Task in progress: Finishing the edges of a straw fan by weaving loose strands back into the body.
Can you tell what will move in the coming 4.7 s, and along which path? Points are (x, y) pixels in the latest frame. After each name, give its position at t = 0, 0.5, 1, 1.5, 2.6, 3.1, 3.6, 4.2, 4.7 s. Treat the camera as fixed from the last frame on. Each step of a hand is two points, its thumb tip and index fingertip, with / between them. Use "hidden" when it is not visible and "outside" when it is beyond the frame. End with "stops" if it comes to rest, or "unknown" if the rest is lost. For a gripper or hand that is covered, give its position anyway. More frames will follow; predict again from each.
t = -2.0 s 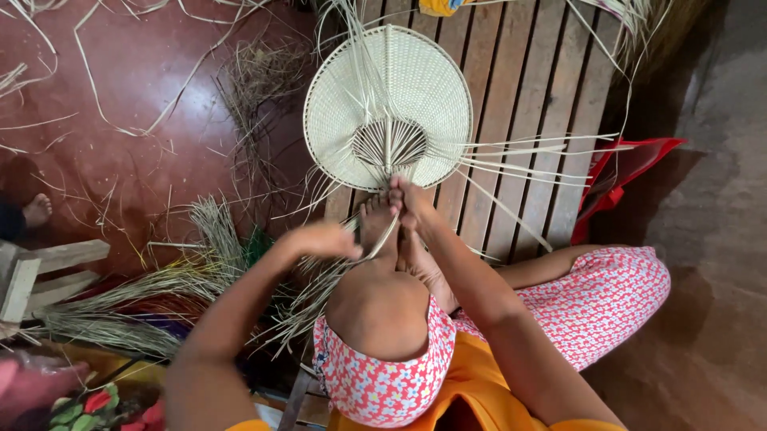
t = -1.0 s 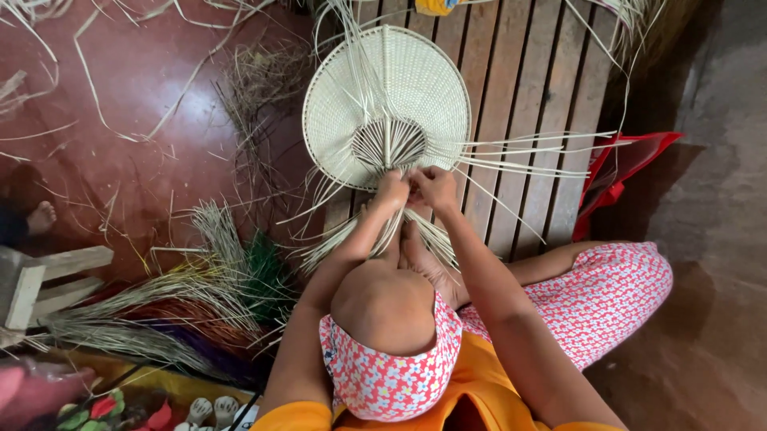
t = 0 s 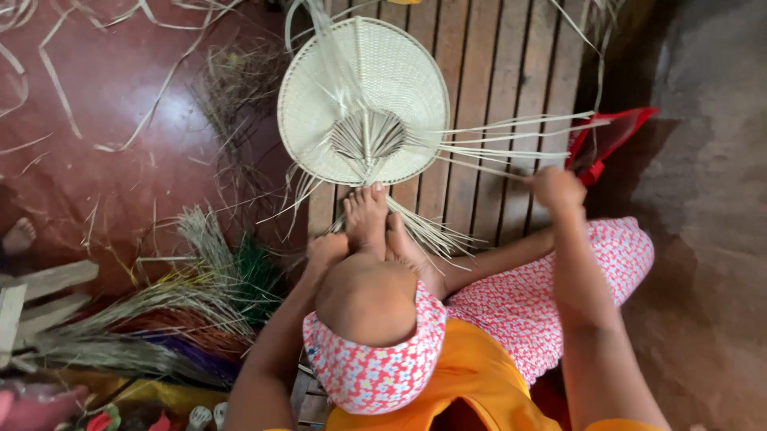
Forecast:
left hand: (347, 243)/(343, 251) (389, 181)/(388, 173) (606, 195)/(655, 136) (467, 157)/(483, 135) (395, 80)/(389, 81) unknown
right hand: (531, 181)/(542, 187) (589, 131)/(589, 125) (492, 91)/(500, 87) (471, 108)/(472, 106) (478, 117)/(475, 113) (509, 114)/(507, 115) (596, 137)/(607, 145) (421, 161)/(421, 148) (374, 144)/(366, 133)

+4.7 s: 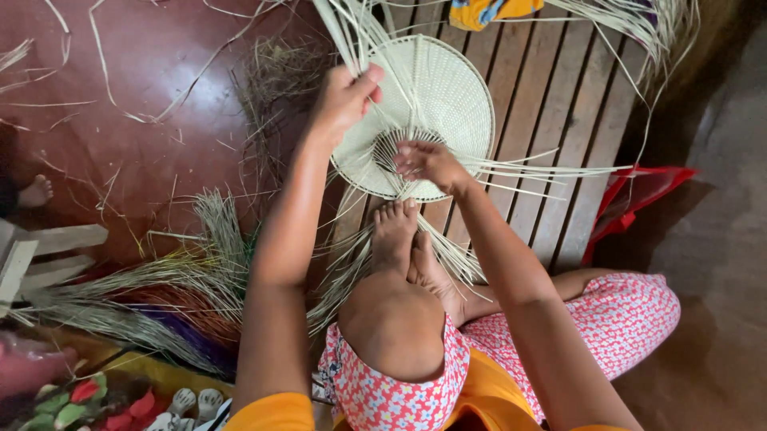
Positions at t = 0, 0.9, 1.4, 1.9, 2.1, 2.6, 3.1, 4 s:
left hand: (380, 74)/(384, 77) (446, 278)/(447, 271) (445, 283)/(446, 276) (424, 228)/(417, 225) (413, 188)/(414, 186) (402, 128)/(411, 135) (409, 182)/(417, 200) (428, 208)/(425, 225)
right hand: (407, 154)/(399, 142) (401, 149)/(398, 161) (427, 114)/(431, 127) (415, 167)/(414, 177) (429, 188)/(428, 196) (439, 240)/(437, 250) (421, 161)/(425, 166) (401, 134)/(398, 147)

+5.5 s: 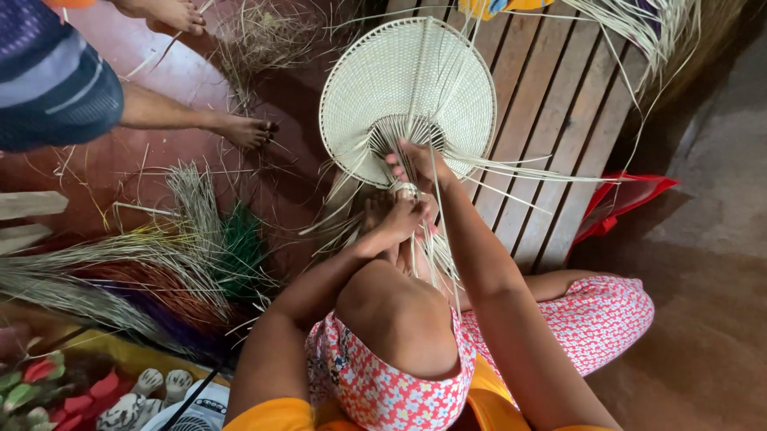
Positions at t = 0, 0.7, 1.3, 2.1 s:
left hand: (425, 204)/(427, 216) (445, 140)/(442, 126) (414, 141)/(422, 152) (289, 315)/(289, 311)
right hand: (400, 137)/(392, 146) (404, 155)/(398, 159) (406, 158)/(406, 164) (406, 152)/(418, 164)

